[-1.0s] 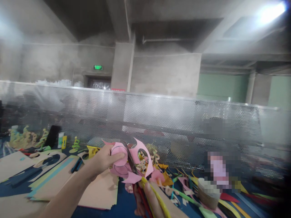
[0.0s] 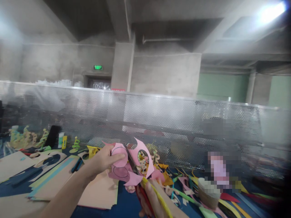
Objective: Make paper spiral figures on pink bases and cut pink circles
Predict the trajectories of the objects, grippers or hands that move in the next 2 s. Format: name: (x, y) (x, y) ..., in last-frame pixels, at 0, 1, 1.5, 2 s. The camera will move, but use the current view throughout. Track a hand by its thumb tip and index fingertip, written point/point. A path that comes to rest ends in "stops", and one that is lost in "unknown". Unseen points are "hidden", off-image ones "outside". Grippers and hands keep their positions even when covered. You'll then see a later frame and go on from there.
right hand: (147, 182)/(136, 191) (145, 179)/(136, 189) (141, 182)/(136, 195) (145, 182)/(139, 202)

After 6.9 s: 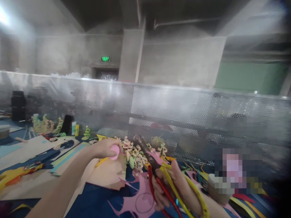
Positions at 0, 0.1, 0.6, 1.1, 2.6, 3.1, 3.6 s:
red and yellow handled scissors: (155, 165) (157, 162) (157, 158) (181, 145) (183, 146) (175, 150) (178, 150)
pink paper sheet with drawn circles: (142, 197) (142, 197) (147, 198) (135, 169) hidden (148, 165) (149, 156)
pink paper circle: (115, 151) (110, 158) (117, 199) stops
left hand: (115, 154)/(121, 151) (113, 158)/(118, 155) (149, 190)/(158, 184) (135, 155)/(130, 159) unknown
right hand: (170, 161)/(158, 192) (173, 159)/(161, 189) (174, 151)/(164, 185) (205, 144)/(178, 170) (176, 151)/(173, 160) (164, 161)/(170, 159) (165, 156)/(173, 155)

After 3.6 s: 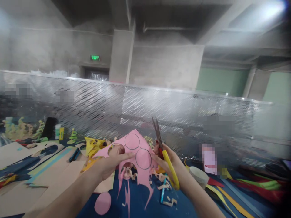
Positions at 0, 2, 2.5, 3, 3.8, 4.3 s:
red and yellow handled scissors: (161, 148) (140, 158) (141, 158) (144, 158) (144, 158) (141, 160)
pink paper sheet with drawn circles: (134, 156) (118, 138) (118, 138) (119, 138) (118, 138) (113, 136)
right hand: (150, 155)/(157, 153) (139, 165)/(142, 184) (141, 158)/(141, 178) (146, 157)/(141, 180) (145, 159)/(143, 179) (142, 160)/(143, 177)

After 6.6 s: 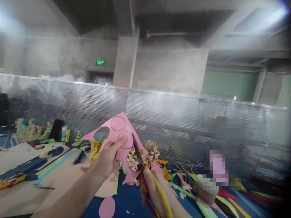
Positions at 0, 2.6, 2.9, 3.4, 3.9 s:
red and yellow handled scissors: (142, 168) (140, 171) (138, 172) (143, 166) (139, 169)
pink paper sheet with drawn circles: (120, 137) (119, 142) (118, 142) (125, 144) (119, 142)
left hand: (128, 138)/(130, 139) (128, 144)/(131, 142) (126, 144)/(127, 144) (117, 130)/(126, 137) (128, 143)/(126, 145)
right hand: (140, 167)/(142, 193) (141, 173)/(137, 186) (138, 174)/(136, 186) (145, 164)/(134, 180) (140, 176)/(137, 172)

